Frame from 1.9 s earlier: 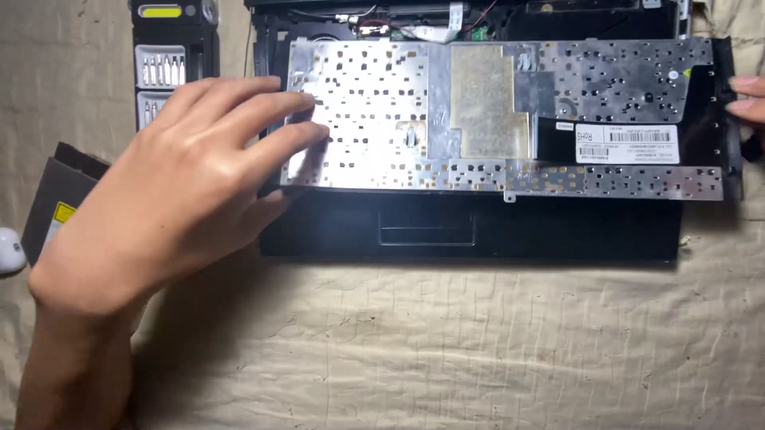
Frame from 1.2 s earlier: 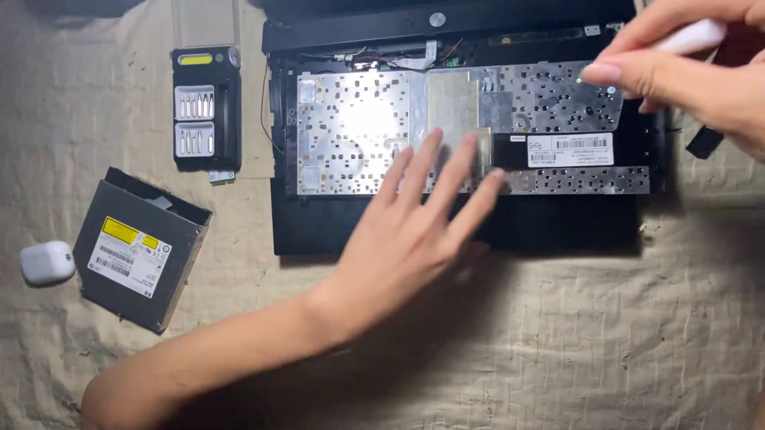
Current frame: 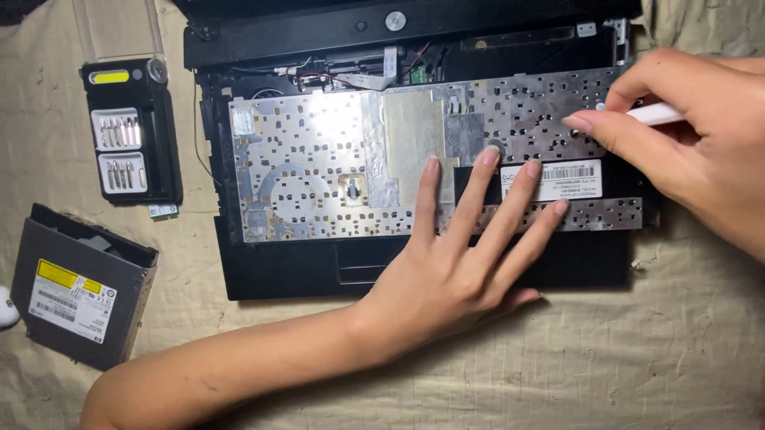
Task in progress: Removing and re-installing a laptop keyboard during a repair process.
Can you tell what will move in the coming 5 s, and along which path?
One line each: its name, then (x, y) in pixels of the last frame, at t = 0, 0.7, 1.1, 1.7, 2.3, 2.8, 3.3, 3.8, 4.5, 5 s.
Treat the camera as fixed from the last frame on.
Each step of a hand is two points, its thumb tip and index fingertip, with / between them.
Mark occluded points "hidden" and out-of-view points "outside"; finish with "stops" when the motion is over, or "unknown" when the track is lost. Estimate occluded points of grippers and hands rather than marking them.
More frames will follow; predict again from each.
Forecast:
white precision screwdriver: (651, 115) (637, 110) (643, 100) (650, 103) (660, 98) (648, 99) (654, 88) (651, 89) (597, 96) (532, 136)
left hand: (553, 295)/(564, 204) (546, 295)/(561, 205) (548, 292)/(563, 204) (558, 292)/(561, 204) (550, 298)/(534, 198) (550, 296)/(533, 199) (552, 296)/(533, 196) (552, 295)/(534, 193) (552, 291)/(533, 192) (542, 285)/(523, 194)
right hand: (569, 114)/(619, 130) (594, 89)/(547, 48) (591, 97)/(577, 56) (598, 105)/(587, 83) (610, 110)/(595, 67) (599, 112)/(587, 74) (607, 100)/(596, 66) (595, 116)/(586, 100) (543, 112)/(547, 119) (497, 128)/(488, 131)

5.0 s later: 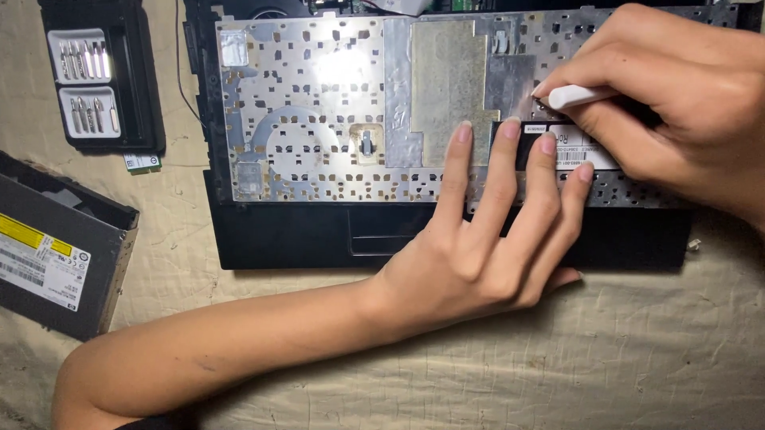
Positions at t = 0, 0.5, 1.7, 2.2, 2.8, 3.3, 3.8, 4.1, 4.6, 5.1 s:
white precision screwdriver: (598, 94) (588, 94) (567, 122) (575, 132) (579, 140) (583, 138) (638, 85) (668, 57) (652, 57) (657, 71)
left hand: (593, 275)/(580, 166) (586, 269)/(572, 161) (583, 259)/(574, 160) (571, 230)/(576, 158) (565, 224)/(574, 160) (573, 233)/(576, 162) (565, 207)/(576, 160) (597, 282)/(594, 158) (602, 279)/(591, 161) (602, 280)/(589, 164)
right hand: (554, 82)/(542, 87) (549, 82)/(540, 81) (557, 111)/(554, 90) (574, 129)/(555, 95) (578, 145)/(557, 101) (576, 132)/(560, 97) unknown

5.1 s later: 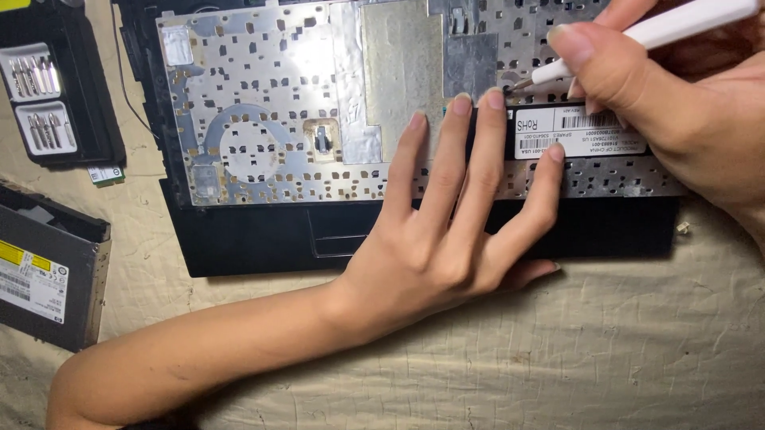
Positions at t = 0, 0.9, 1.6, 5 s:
white precision screwdriver: (633, 42) (628, 58) (625, 56) hidden
left hand: (568, 275)/(554, 148) (575, 272)/(556, 142) (575, 274)/(558, 143) (567, 264)/(539, 139)
right hand: (565, 27)/(582, 62) (559, 43)/(595, 50) (557, 41)/(591, 50) unknown

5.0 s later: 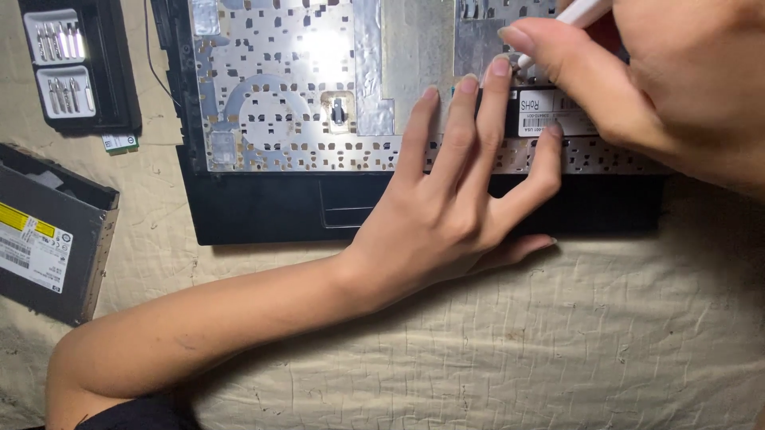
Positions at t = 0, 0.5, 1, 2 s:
left hand: (570, 242)/(545, 127) (566, 241)/(543, 126) (568, 240)/(542, 129) (565, 239)/(533, 140)

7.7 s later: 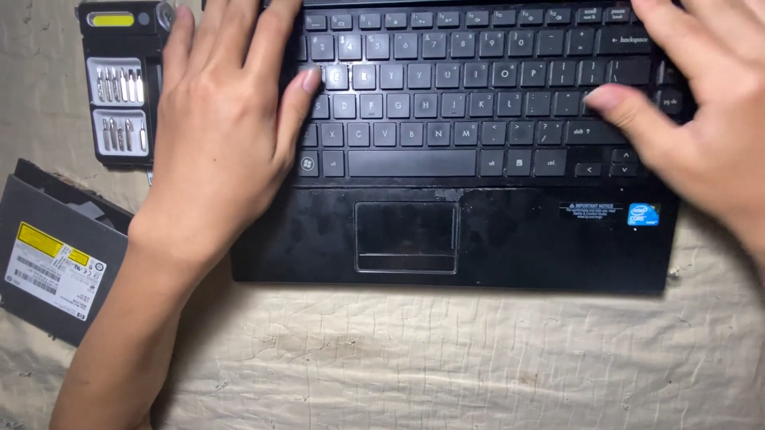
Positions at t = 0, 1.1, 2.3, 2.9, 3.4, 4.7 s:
laptop keyboard with black keys and silver backing: (472, 93) (452, 94) stops
left hand: (313, 68)/outside (268, 54)/outside (181, 52)/(217, 19) (377, 100)/outside (369, 109)/outside (353, 98)/(348, 7)
right hand: (592, 85)/outside (573, 70)/outside (600, 68)/outside (592, 65)/outside (585, 66)/outside (503, 178)/(553, 118)

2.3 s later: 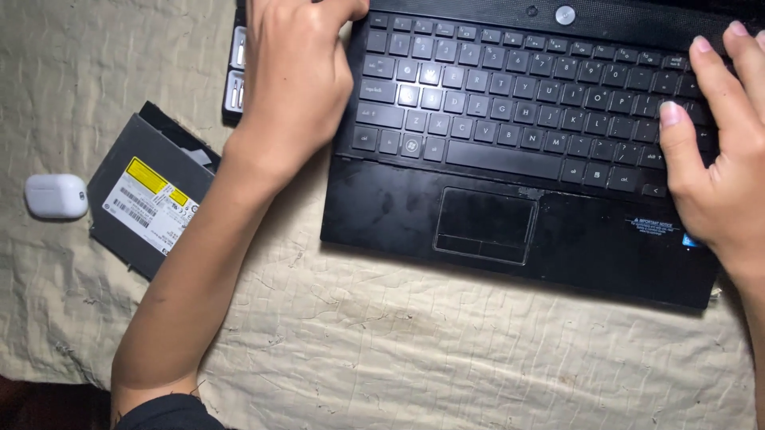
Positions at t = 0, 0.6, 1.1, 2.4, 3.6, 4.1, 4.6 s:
white precision screwdriver: hidden hidden hidden hidden (643, 283) (694, 237) hidden
left hand: (326, 37)/(364, 15) (480, 103)/outside (471, 110)/(465, 15) (462, 97)/(483, 22) (477, 120)/(493, 49) (491, 124)/(482, 46) (449, 92)/(469, 30)
right hand: (674, 107)/(699, 46) (668, 103)/(698, 42) (661, 103)/(693, 50) (578, 186)/(633, 140) (501, 268)/(510, 236) (608, 206)/(641, 155) (687, 163)/(700, 124)

